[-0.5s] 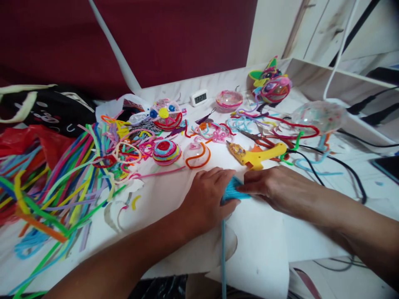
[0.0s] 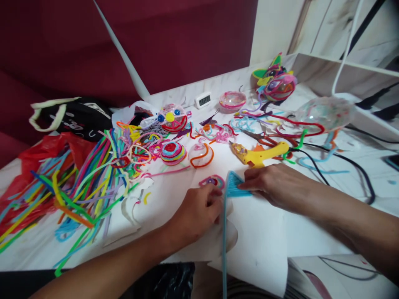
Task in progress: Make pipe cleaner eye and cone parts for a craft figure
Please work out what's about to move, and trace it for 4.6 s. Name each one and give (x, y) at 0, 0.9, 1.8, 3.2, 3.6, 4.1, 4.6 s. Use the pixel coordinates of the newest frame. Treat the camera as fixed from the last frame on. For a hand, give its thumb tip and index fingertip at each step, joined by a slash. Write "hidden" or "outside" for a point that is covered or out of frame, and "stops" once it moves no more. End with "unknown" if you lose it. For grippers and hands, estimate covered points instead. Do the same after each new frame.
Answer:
light blue pipe cleaner: (224, 218) (225, 225) (219, 203) (214, 97) (215, 98) (213, 99) (208, 119)
left hand: (222, 200)/(225, 198) (230, 202)/(229, 208) (227, 190)/(225, 193) (206, 112)/(213, 117) (207, 114)/(214, 114) (208, 113)/(213, 121) (211, 104)/(213, 116)
right hand: (251, 189)/(245, 197) (254, 188)/(251, 197) (255, 171)/(246, 160) (230, 98)/(228, 108) (230, 97)/(226, 108) (224, 100)/(222, 117) (232, 92)/(225, 105)

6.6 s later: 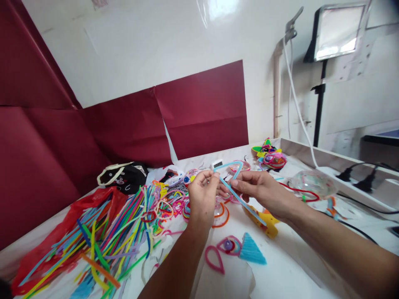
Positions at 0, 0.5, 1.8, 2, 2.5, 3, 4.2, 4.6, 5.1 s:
light blue pipe cleaner: (228, 183) (233, 182) (219, 202) (218, 201) (218, 201) (218, 203) (218, 200) (218, 197) (225, 204)
left hand: (221, 174)/(217, 176) (228, 178)/(225, 183) (226, 213)/(227, 219) (227, 214)/(226, 219) (223, 208)/(226, 218) (225, 211)/(224, 219) (226, 212)/(226, 220) (225, 211)/(226, 219) (231, 223)/(230, 230)
right hand: (231, 182)/(243, 194) (234, 185)/(243, 193) (223, 210)/(227, 213) (222, 212)/(227, 214) (222, 213)/(226, 214) (225, 215)/(226, 214) (229, 215)/(231, 216) (229, 216)/(229, 216) (233, 223)/(232, 225)

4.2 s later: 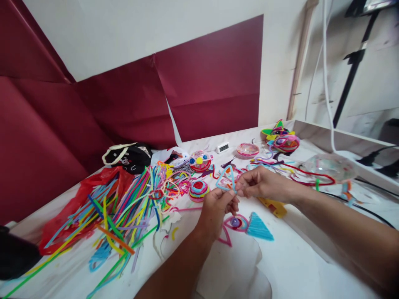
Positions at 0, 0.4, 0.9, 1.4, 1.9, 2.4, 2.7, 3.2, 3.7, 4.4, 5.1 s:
light blue pipe cleaner: (227, 180) (228, 177) (236, 184) (232, 180) (227, 177) (230, 181) (232, 183) (230, 182) (230, 183) (227, 181) (230, 180)
left hand: (235, 192)/(235, 199) (236, 190)/(236, 198) (243, 202)/(240, 209) (238, 197)/(237, 202) (233, 191)/(232, 197) (236, 196)/(236, 204) (237, 199)/(238, 207) (238, 196)/(235, 201) (239, 197)/(234, 194) (235, 191)/(231, 192) (227, 186)/(221, 182)
right hand: (239, 195)/(240, 196) (241, 196)/(240, 196) (246, 202)/(244, 205) (240, 193)/(244, 192) (237, 191)/(240, 199) (241, 194)/(242, 203) (243, 197)/(244, 205) (243, 196)/(248, 202) (244, 200)/(248, 205) (239, 195)/(247, 198) (245, 193)/(251, 198)

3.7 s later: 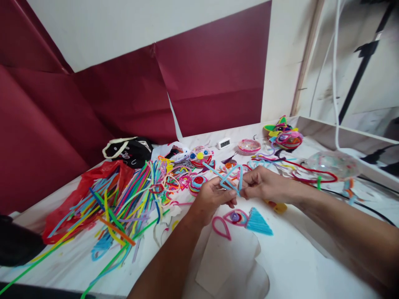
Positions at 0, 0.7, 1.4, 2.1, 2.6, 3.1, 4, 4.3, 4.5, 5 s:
left hand: (239, 192)/(235, 189) (236, 186)/(232, 187) (228, 181)/(222, 177) (229, 180)/(221, 178) (234, 184)/(220, 179) (232, 181)/(220, 177) (225, 183)/(228, 176) (225, 189)/(228, 177) (224, 189)/(229, 177) (222, 180)/(228, 177)
right hand: (244, 195)/(249, 200) (240, 190)/(248, 193) (246, 188)/(252, 193) (246, 186)/(253, 192) (246, 187)/(253, 192) (245, 189)/(254, 193) (242, 192)/(251, 196) (243, 195)/(251, 197) (242, 194)/(251, 197) (244, 190)/(251, 195)

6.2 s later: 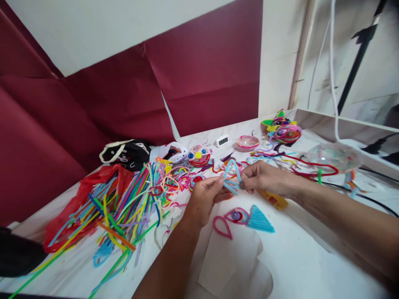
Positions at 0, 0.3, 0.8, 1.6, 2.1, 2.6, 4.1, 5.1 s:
left hand: (227, 179)/(232, 181) (229, 180)/(231, 181) (228, 179)/(227, 183) (229, 179)/(226, 185) (229, 181)/(227, 185) (228, 180)/(226, 184) (228, 180)/(220, 174) (227, 183)/(222, 181)

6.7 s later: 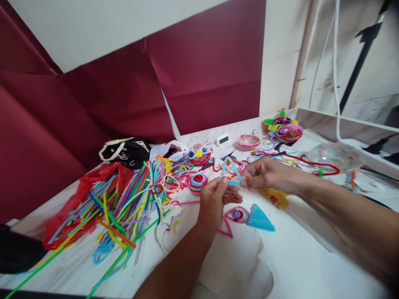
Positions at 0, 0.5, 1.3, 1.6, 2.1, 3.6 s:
light blue pipe cleaner: (231, 173) (230, 174) (228, 175) (230, 175) (238, 180) (225, 173)
left hand: (228, 178)/(232, 187) (232, 181)/(233, 186) (235, 181)/(236, 189) (237, 183)/(240, 194) (244, 189)/(241, 202) (231, 179)/(232, 184)
right hand: (248, 188)/(250, 189) (245, 188)/(250, 190) (242, 186)/(248, 192) (245, 188)/(248, 193) (251, 198)/(250, 198) (235, 185)/(243, 194)

